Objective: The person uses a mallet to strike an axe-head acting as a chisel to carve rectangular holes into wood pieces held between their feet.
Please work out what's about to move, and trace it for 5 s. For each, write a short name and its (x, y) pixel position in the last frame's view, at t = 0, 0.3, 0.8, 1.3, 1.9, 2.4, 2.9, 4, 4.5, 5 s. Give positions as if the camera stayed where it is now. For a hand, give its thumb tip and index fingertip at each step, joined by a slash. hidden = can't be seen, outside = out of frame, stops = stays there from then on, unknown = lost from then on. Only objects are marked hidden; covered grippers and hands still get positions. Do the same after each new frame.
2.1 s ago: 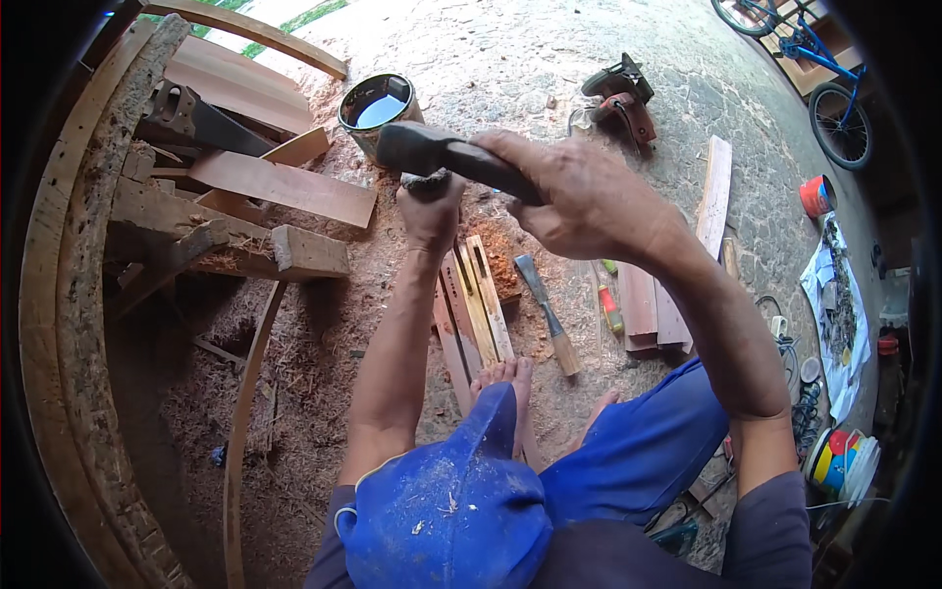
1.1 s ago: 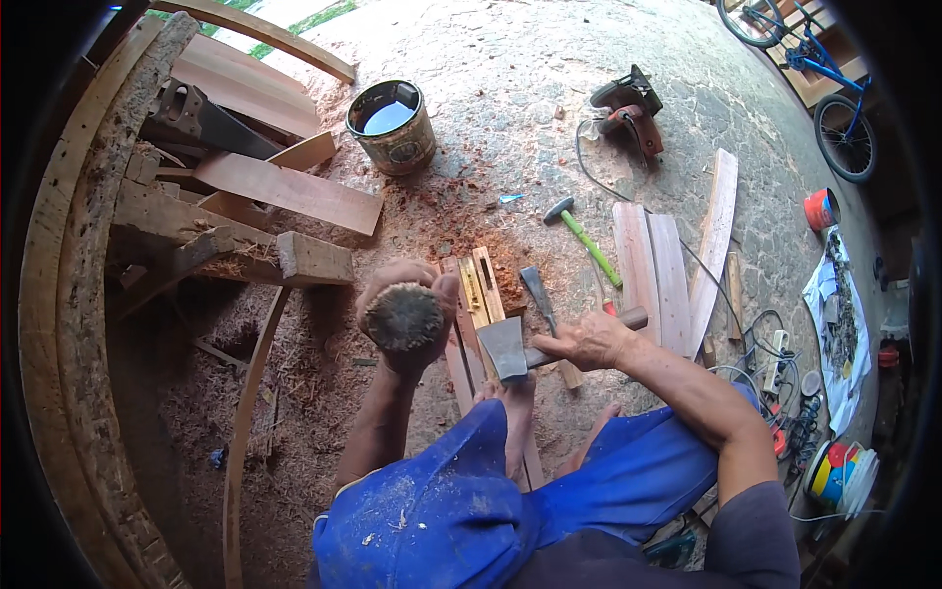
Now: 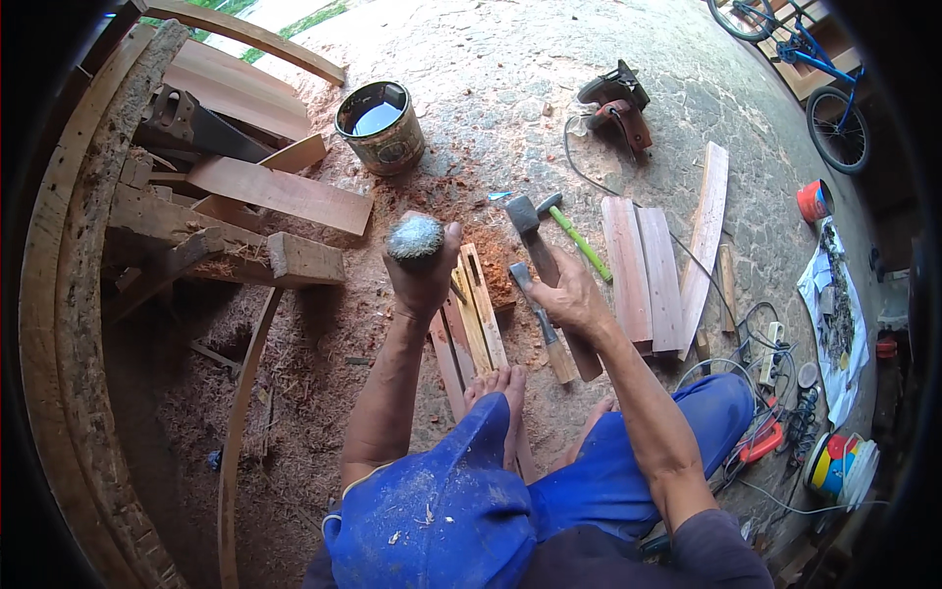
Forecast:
hatchet with wooden handle: (543, 259) (536, 243) (493, 274) (907, 228) (595, 317) (574, 304) (577, 306) (474, 188) (450, 117) (441, 151)
long chisel with mushroomed wooden handle: (418, 243) (442, 228) (443, 271) (453, 260) (412, 271) (438, 221) (434, 222) (431, 224) (430, 211) (418, 193)
left hand: (459, 228)/(446, 239) (481, 219)/(467, 228) (488, 249)/(478, 236) (487, 253)/(472, 255) (468, 253)/(455, 264) (474, 204)/(464, 220) (471, 208)/(463, 219) (469, 216)/(458, 203) (467, 202)/(457, 199) (455, 191)/(451, 192)
right hand: (531, 282)/(535, 252) (522, 283)/(526, 220) (535, 313)/(513, 245) (725, 217)/(821, 128) (573, 360)/(578, 315) (554, 338)/(562, 317) (560, 338)/(568, 320) (525, 259)/(502, 168) (507, 207)/(480, 100) (507, 216)/(473, 133)

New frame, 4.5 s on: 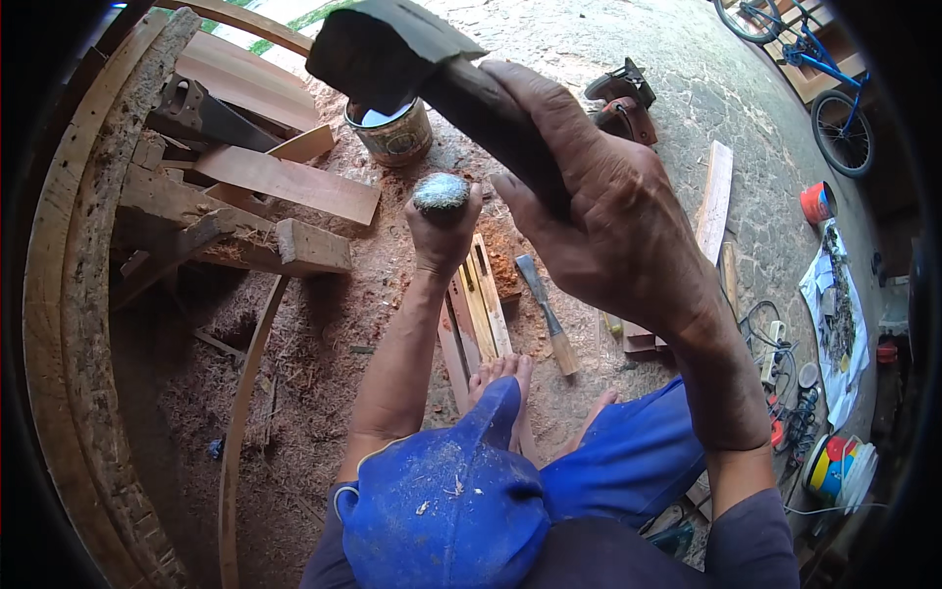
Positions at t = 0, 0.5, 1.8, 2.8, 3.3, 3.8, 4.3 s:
hatchet with wooden handle: (468, 100) (457, 134) (505, 9) (543, 287) (530, 264) (567, 248) (563, 229)
long chisel with mushroomed wooden handle: (442, 197) (429, 180) (441, 186) (440, 272) (392, 243) (428, 234) (451, 208)
left hand: (478, 189)/(469, 187) (466, 179)/(462, 180) (473, 176)/(470, 183) (481, 255)/(466, 260) (440, 226)/(425, 231) (471, 219)/(456, 228) (493, 196)/(481, 204)
right hand: (521, 189)/(498, 85) (521, 197)/(489, 117) (478, 59)/outside (569, 306)/(556, 279) (544, 288)/(545, 269) (557, 276)/(564, 254) (545, 268)/(547, 225)

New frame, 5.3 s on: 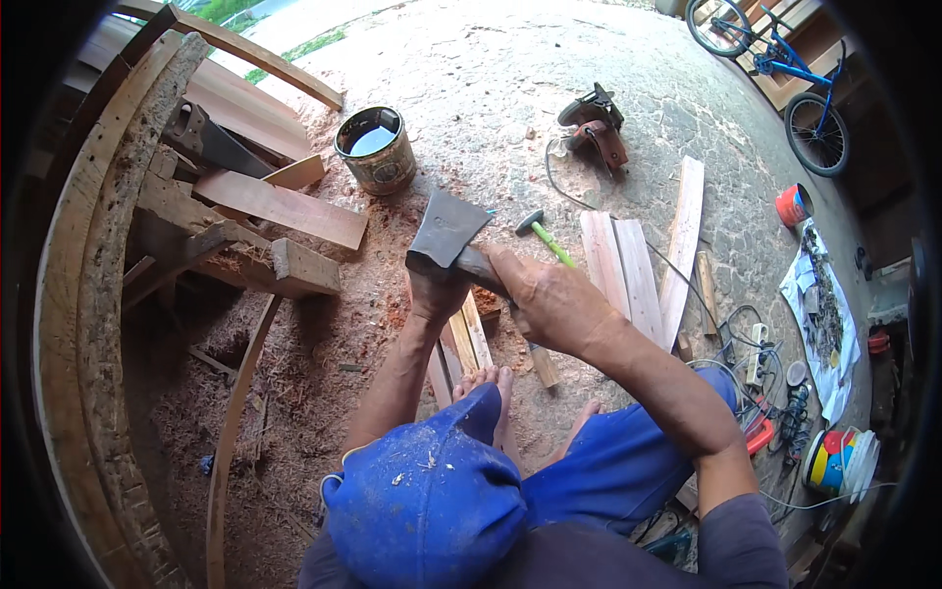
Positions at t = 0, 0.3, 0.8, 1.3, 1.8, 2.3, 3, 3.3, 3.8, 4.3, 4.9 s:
hatchet with wooden handle: (474, 265) (651, 105) (504, 289) (529, 307) (535, 308) (543, 323) stops
long chisel with mushroomed wooden handle: (422, 260) (422, 269) (429, 259) (278, 226) (384, 266) (350, 342) (352, 341) (354, 339) (355, 340) (349, 341) (328, 247)
left hand: (481, 254)/(470, 236) (452, 261)/(438, 269) (458, 243)/(450, 243) (330, 187)/(313, 199) (393, 271)/(381, 276) (386, 310)/(377, 302) (382, 304)/(378, 300) (384, 307)/(379, 302) (386, 307)/(382, 303) (379, 303)/(372, 296) (345, 237)/(335, 236)
right hand: (517, 290)/(504, 256) (570, 186)/(601, 113) (516, 330)/(516, 281) (526, 326)/(539, 303) (537, 325)/(545, 300) (385, 166)/(379, 153) (384, 175)/(387, 176) (377, 172)/(385, 177) (369, 136)/(369, 140) (435, 284)/(450, 297) (515, 246)/(502, 239)

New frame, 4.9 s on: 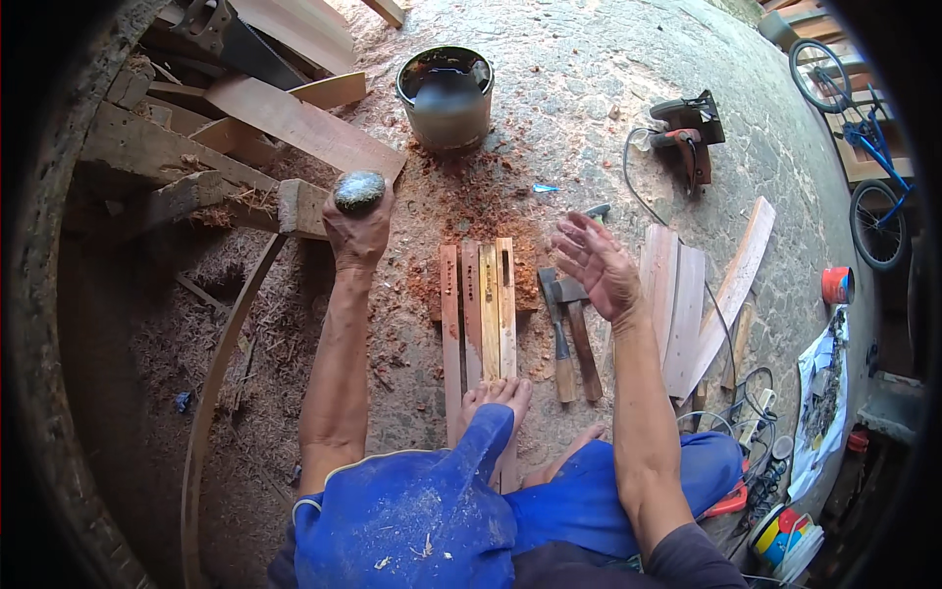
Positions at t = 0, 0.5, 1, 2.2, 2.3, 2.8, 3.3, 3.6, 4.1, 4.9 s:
hatchet with wooden handle: (578, 327) (574, 317) (595, 294) (614, 310) (612, 309) (621, 299) (597, 286) (573, 249) (616, 169) (540, 258)
long chisel with mushroomed wooden handle: (359, 196) (360, 184) (464, 214) (477, 200) (469, 199) (457, 190) (473, 214) (476, 221) (473, 203) (484, 251)
left hand: (383, 188)/(370, 183) (415, 156)/(397, 172) (522, 206)/(500, 211) (529, 197)/(514, 201) (524, 193)/(509, 200) (508, 189)/(501, 203) (531, 212)/(521, 202) (527, 215)/(518, 193) (521, 207)/(508, 193) (536, 211)/(530, 189)
right hand: (586, 254)/(570, 237) (577, 347)/(587, 329) (584, 307)/(588, 308) (587, 330)/(595, 325) (586, 329)/(594, 325) (585, 328)/(600, 295) (598, 327)/(615, 258) (589, 307)/(603, 226) (623, 263)/(636, 153) (585, 288)/(581, 255)

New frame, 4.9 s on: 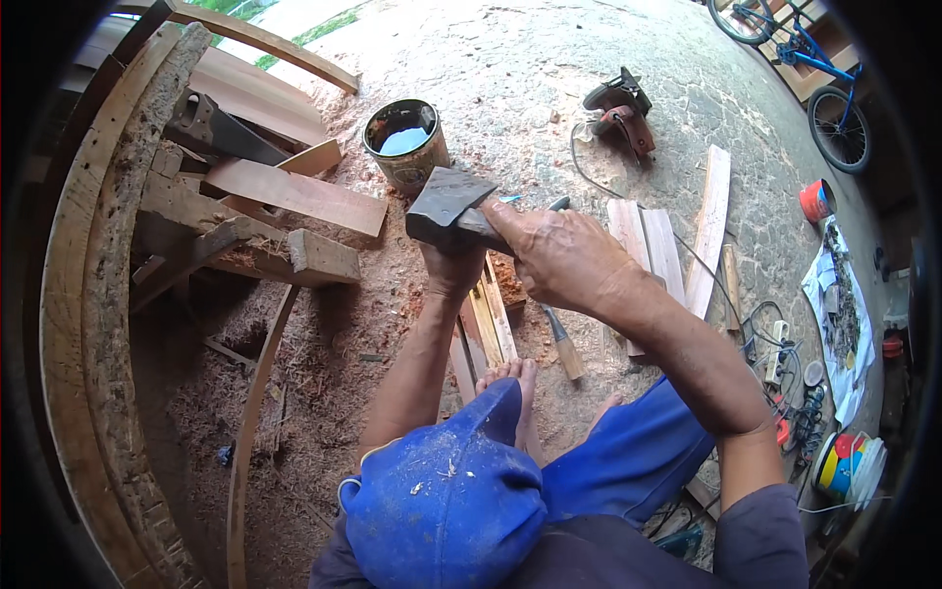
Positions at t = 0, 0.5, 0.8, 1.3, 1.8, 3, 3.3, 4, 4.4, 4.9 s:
hatchet with wooden handle: (474, 225) (472, 210) (443, 120) (456, 170) (471, 216) (531, 335) (522, 370) (562, 237) (555, 234) (490, 269)
long chisel with mushroomed wooden handle: (449, 247) (446, 232) (430, 193) (426, 199) (445, 242) (457, 277) (291, 173) (422, 247) (449, 234) (460, 246)
left hand: (481, 205)/(471, 189) (480, 208)/(469, 196) (458, 188)/(451, 187) (463, 196)/(458, 189) (479, 213)/(466, 200) (476, 250)/(459, 254) (237, 125)/(251, 151) (460, 231)/(446, 234) (489, 224)/(473, 230) (492, 246)/(485, 231)
right hand: (524, 244)/(513, 220) (520, 230)/(498, 194) (491, 175)/(461, 120) (508, 206)/(487, 162) (520, 235)/(497, 201) (560, 338)/(540, 326) (546, 362)/(526, 355) (555, 255)/(556, 236) (543, 263)/(548, 226) (534, 304)/(510, 237)

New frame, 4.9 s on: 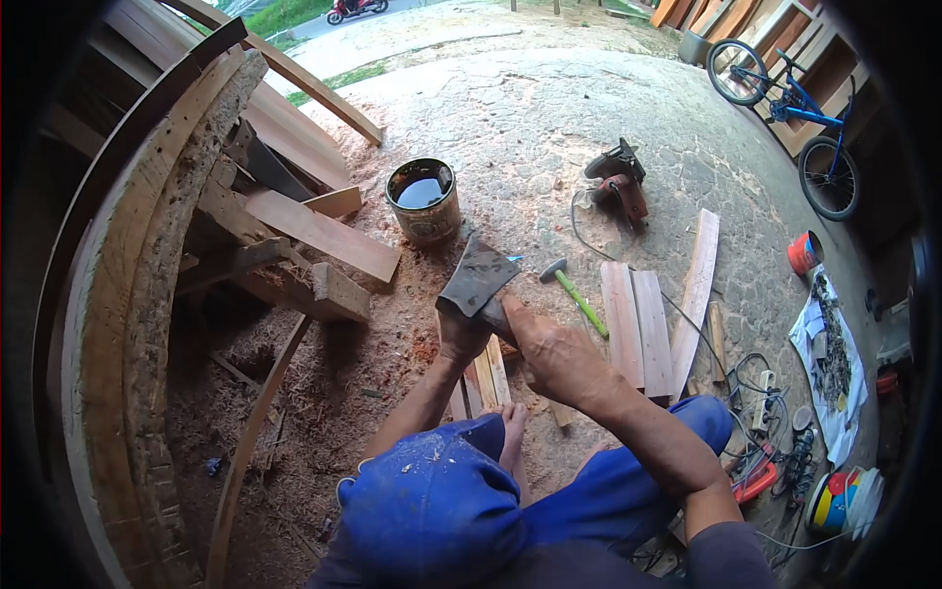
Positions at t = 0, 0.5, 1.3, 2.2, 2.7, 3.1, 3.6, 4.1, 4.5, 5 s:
hatchet with wooden handle: (496, 314) (786, 259) (568, 353) (560, 354) (559, 351) (542, 320) (506, 241) (498, 231) (518, 185) (484, 192)
long chisel with mushroomed wooden handle: (469, 297) (476, 308) (460, 297) (457, 263) (448, 271) (460, 265) (457, 268) (467, 252) (458, 262) (454, 254)
left hand: (498, 298)/(493, 284) (509, 305)/(495, 312) (509, 259)/(494, 269) (491, 256)/(477, 261) (479, 261)/(470, 273) (493, 261)/(481, 265) (489, 266)/(480, 261) (493, 248)/(487, 241) (491, 258)/(482, 259) (485, 252)/(478, 249)
right hand: (531, 346)/(514, 288) (609, 254)/(666, 187) (548, 379)/(559, 353) (540, 376)/(549, 351) (538, 371)/(545, 350) (530, 348)/(539, 302) (526, 291)/(519, 221) (531, 281)/(514, 216) (529, 245)/(519, 172) (517, 245)/(503, 183)

